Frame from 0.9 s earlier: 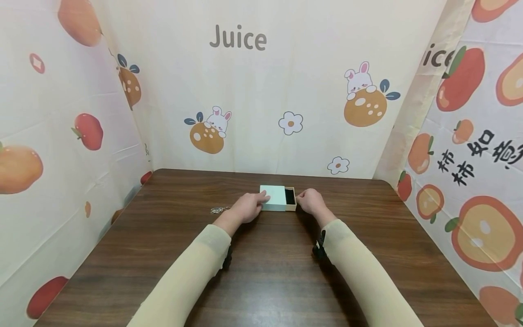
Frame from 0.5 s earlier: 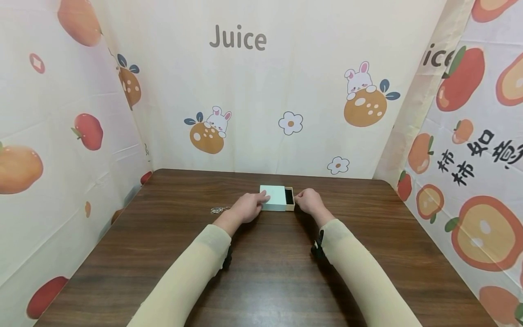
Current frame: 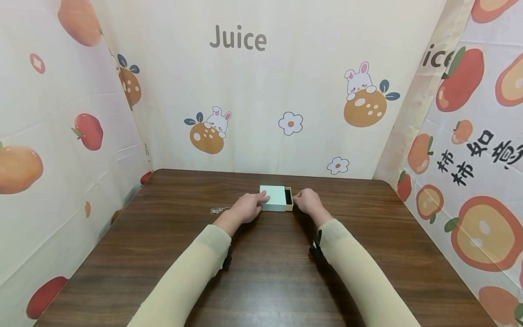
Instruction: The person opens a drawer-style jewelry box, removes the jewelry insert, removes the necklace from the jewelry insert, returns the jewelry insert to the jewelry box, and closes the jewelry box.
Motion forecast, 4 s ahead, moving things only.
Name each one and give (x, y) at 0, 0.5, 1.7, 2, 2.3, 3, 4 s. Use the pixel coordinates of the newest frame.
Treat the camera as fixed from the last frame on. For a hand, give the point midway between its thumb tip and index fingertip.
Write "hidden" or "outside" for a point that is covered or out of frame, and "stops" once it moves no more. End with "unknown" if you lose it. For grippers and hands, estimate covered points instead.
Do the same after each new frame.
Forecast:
mint green drawer-style jewelry box: (275, 197) (274, 197) (274, 197) (273, 197) (273, 197) (273, 197) (259, 180)
right hand: (297, 203) (297, 203) (293, 202) (292, 202) (291, 202) (302, 194) (306, 194)

